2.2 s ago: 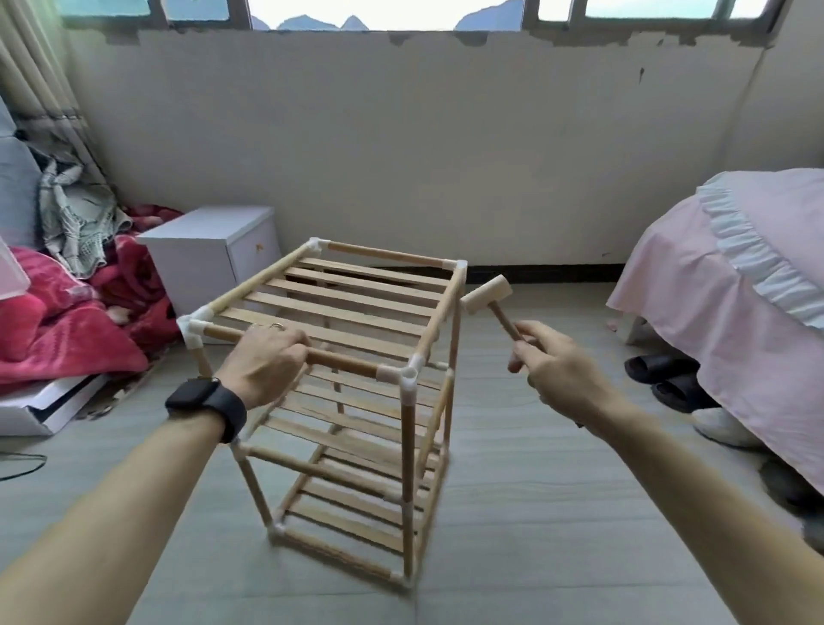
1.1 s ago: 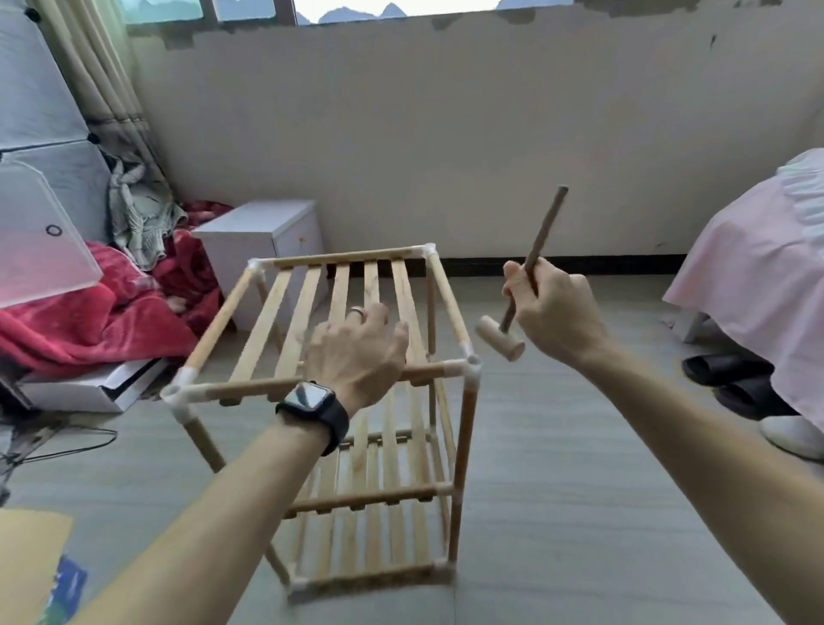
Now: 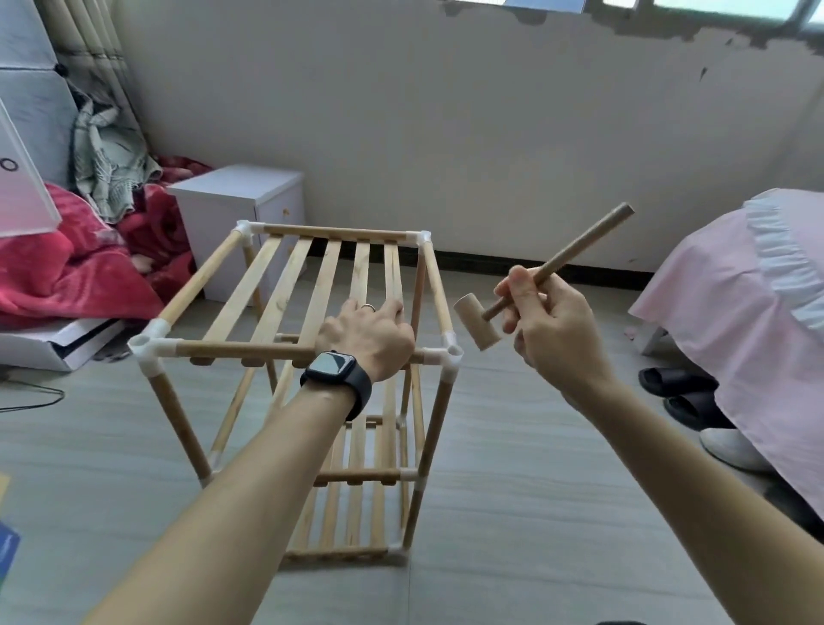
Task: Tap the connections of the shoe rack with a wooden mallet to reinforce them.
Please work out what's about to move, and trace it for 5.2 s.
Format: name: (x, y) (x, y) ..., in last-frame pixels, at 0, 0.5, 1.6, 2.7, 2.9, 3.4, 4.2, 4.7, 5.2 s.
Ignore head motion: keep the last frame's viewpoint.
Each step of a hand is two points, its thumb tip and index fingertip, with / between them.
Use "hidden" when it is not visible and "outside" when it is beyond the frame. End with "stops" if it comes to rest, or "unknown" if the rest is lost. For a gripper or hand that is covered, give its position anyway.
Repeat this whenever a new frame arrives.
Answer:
wooden shoe rack: (328, 380) (326, 380) (328, 389) (358, 401) (359, 399) (353, 395) (335, 378) stops
wooden mallet: (534, 280) (542, 368) (495, 354) (641, 217) (607, 234) (570, 267) (526, 311) (490, 334) (499, 348)
left hand: (397, 316)/(397, 311) (398, 316)/(398, 309) (414, 352)/(380, 350) (445, 326)/(431, 323) (446, 325)/(432, 324) (440, 324)/(427, 321) (398, 305)/(393, 307) stops
right hand: (517, 272)/(498, 293) (524, 365)/(515, 348) (501, 359)/(499, 387) (616, 211)/(583, 235) (586, 234)/(564, 255) (560, 255)/(536, 282) (541, 319)/(519, 337) (501, 329)/(500, 346) (500, 342)/(504, 366)

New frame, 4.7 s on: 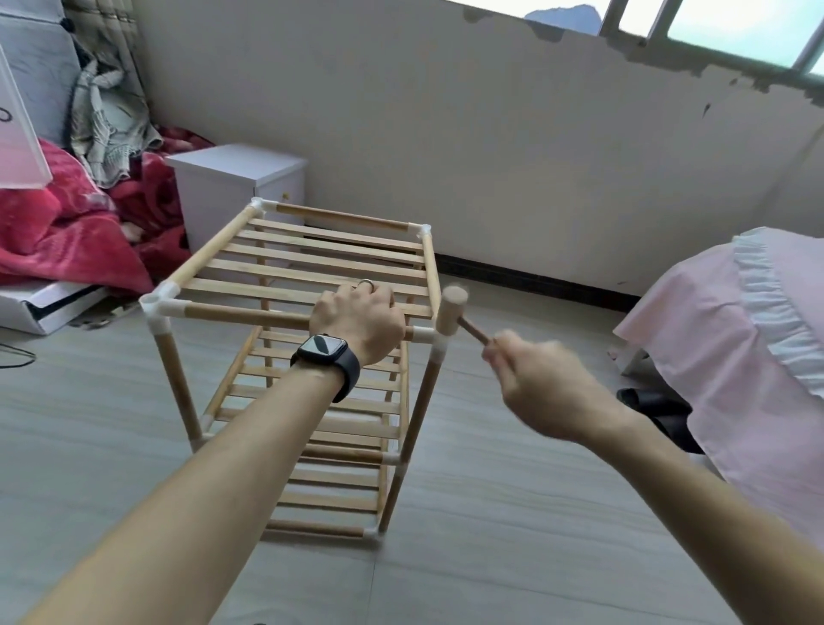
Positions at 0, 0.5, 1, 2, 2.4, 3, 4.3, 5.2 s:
wooden shoe rack: (319, 367) (317, 368) (318, 376) (318, 382) (321, 385) (357, 368) (444, 420) (452, 445)
wooden mallet: (479, 335) (486, 350) (538, 334) (524, 292) (498, 299) (502, 435) (476, 401) (545, 446)
left hand: (390, 298)/(383, 300) (391, 300)/(389, 301) (369, 320)/(378, 319) (410, 323)/(395, 305) (413, 326)/(394, 314) (432, 272)/(403, 293) (340, 358)/(337, 366) (405, 475)/(383, 476)
right hand: (490, 331)/(488, 348) (488, 344)/(490, 368) (523, 340)/(513, 335) (526, 297)/(514, 316) (500, 305)/(497, 321) (497, 425)/(487, 435) (472, 403)/(464, 414) (520, 433)/(516, 444)

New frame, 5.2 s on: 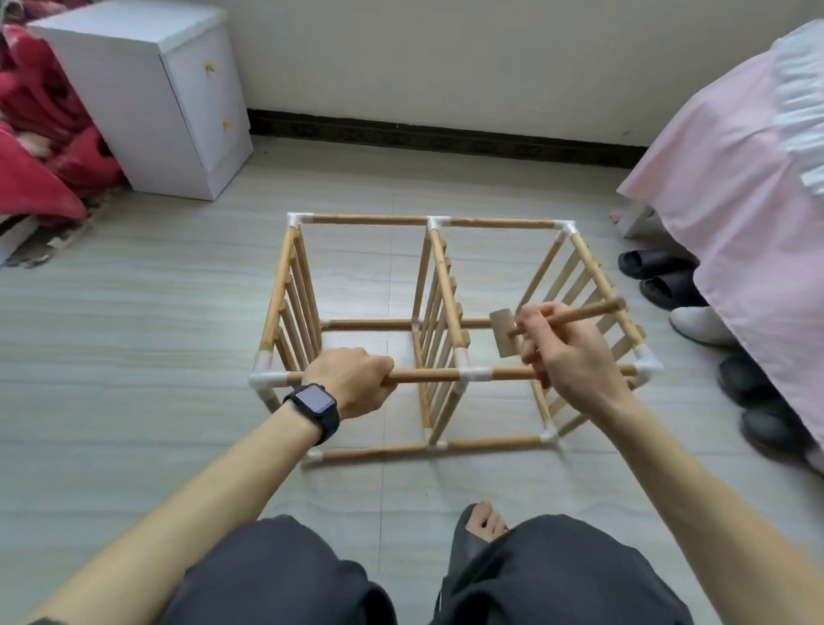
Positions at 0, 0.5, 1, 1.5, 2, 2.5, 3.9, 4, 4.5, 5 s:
wooden shoe rack: (440, 335) (431, 326) (439, 324) (427, 317) (407, 322) (398, 318) (410, 325) (403, 323) (392, 322) (401, 319)
wooden mallet: (547, 322) (487, 315) (515, 282) (420, 325) (293, 337) (282, 268) (310, 247) (282, 241) (280, 249) (349, 226)
left hand: (396, 373)/(372, 377) (383, 348)/(366, 361) (382, 345)/(367, 358) (336, 378)/(347, 322) (273, 364)/(273, 374) (271, 362)/(271, 372) (275, 320)/(260, 286) (275, 318)/(260, 285) (274, 320)/(258, 286) (259, 310)/(248, 282)
right hand: (517, 311)/(514, 324) (475, 292)/(468, 323) (480, 272)/(470, 298) (430, 323)/(406, 295) (308, 339)/(307, 349) (290, 295)/(294, 304) (325, 258)/(324, 273) (302, 240)/(307, 254) (299, 250)/(309, 267) (364, 241)/(358, 264)

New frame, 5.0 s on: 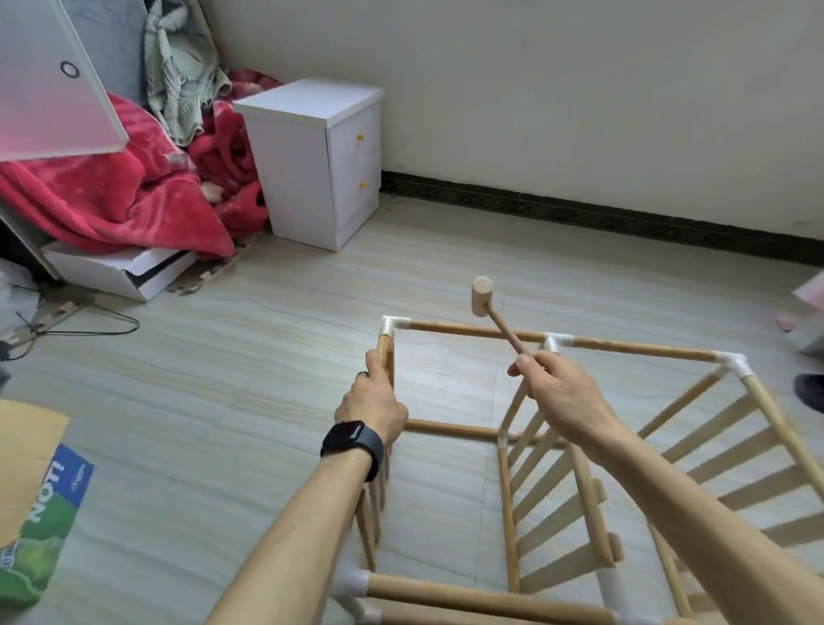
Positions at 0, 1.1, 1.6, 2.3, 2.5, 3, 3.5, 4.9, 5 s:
wooden shoe rack: (560, 464) (571, 464) (565, 464) (479, 418) (490, 426) (482, 435) (480, 429) (471, 414) (474, 414)
wooden mallet: (505, 329) (586, 347) (589, 347) (721, 447) (718, 444) (723, 367) (729, 371) (761, 581) (821, 561)
left hand: (383, 397)/(377, 362) (559, 425)/(546, 394) (554, 423)/(542, 391) (653, 498)/(613, 519) (686, 526)/(627, 561) (717, 598)/(705, 518) (711, 590)/(703, 516) (581, 556)/(580, 476) (578, 555)/(582, 474)
right hand: (521, 350)/(507, 373) (616, 363)/(610, 387) (615, 365)/(612, 392) (728, 493)/(693, 512) (745, 490)/(708, 506) (751, 398)/(733, 412) (764, 404)/(746, 419) outside outside

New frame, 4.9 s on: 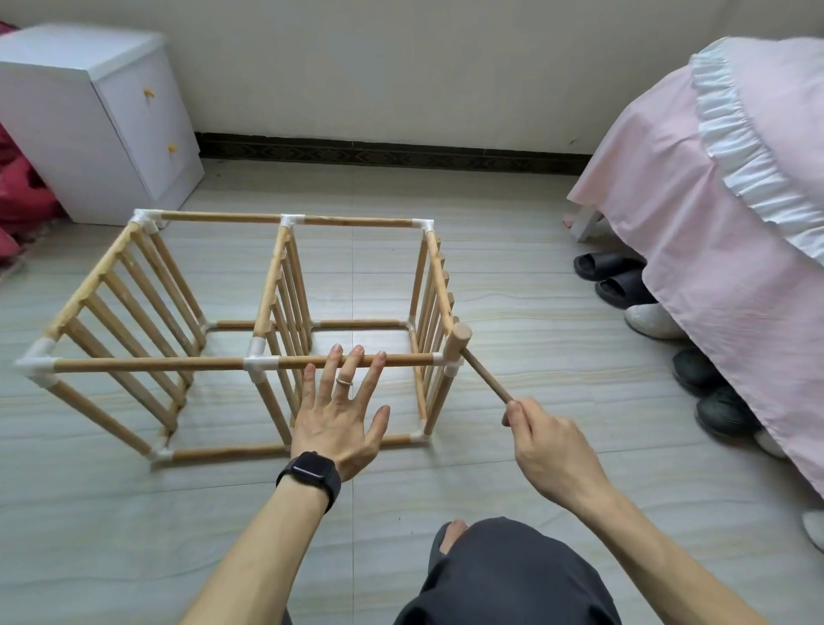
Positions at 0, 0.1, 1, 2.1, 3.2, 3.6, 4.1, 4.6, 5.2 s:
wooden shoe rack: (277, 329) (279, 328) (281, 326) (349, 360) (357, 308) (361, 359) (358, 377) (348, 366) (341, 361)
wooden mallet: (484, 374) (504, 345) (398, 317) (441, 264) (409, 339) (418, 338) (402, 338) (220, 260) (189, 227)
left hand: (385, 407)/(373, 350) (383, 408)/(374, 348) (248, 352)/(256, 327) (277, 234)/(273, 249) (296, 383)/(258, 432) (294, 384)/(260, 435) (268, 370)/(260, 375) (183, 349)/(171, 342) (178, 352)/(170, 339)
right hand: (516, 401)/(510, 421) (532, 387)/(518, 404) (418, 355)/(401, 373) (449, 307)/(432, 321) (426, 365)/(433, 384) (439, 368)/(446, 389) (424, 367)/(428, 390) (243, 269)/(250, 289) (219, 254)/(238, 275)

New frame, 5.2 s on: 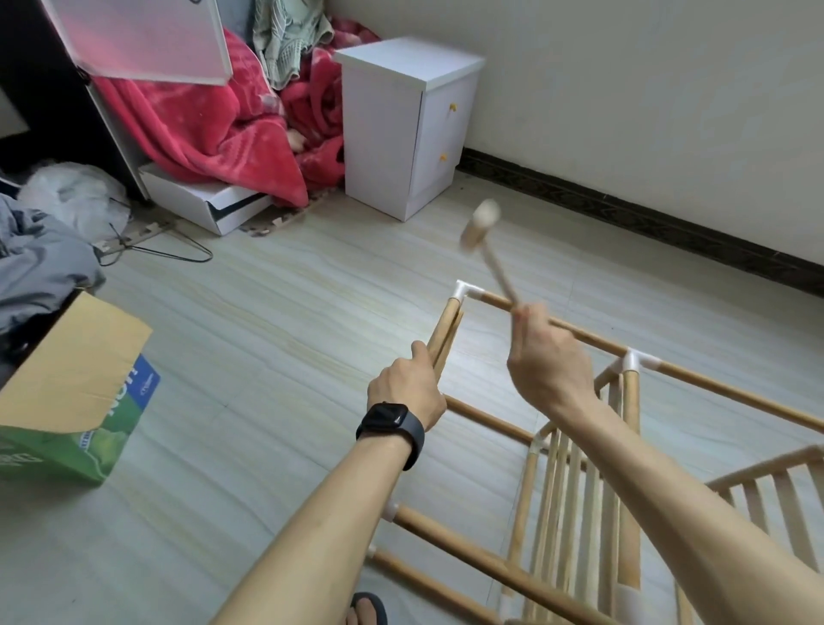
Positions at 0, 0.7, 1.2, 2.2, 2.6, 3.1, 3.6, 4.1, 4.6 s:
wooden shoe rack: (592, 490) (588, 487) (574, 495) (612, 441) (617, 445) (644, 502) (681, 565) stops
wooden mallet: (497, 268) (507, 296) (632, 413) (527, 288) (526, 287) (487, 291) (678, 358) (747, 433) (702, 439)
wooden mallet head: hidden (463, 266) (459, 354) (459, 354) (445, 339) (422, 314) (600, 276) (668, 346) (643, 377)
left hand: (419, 376)/(418, 360) (417, 377)/(417, 362) (403, 362)/(401, 358) (473, 371)/(482, 344) (449, 363)/(447, 359) (426, 318)/(419, 328) (596, 276)/(595, 274) (664, 367)/(644, 316) (641, 384)/(623, 343)
right hand: (515, 308)/(516, 332) (525, 322)/(523, 347) (653, 445)/(645, 476) (550, 304)/(537, 321) (551, 305)/(536, 323) (507, 307)/(498, 322) (729, 390)/(686, 412) (801, 480)/(758, 502) (779, 481)/(758, 458)

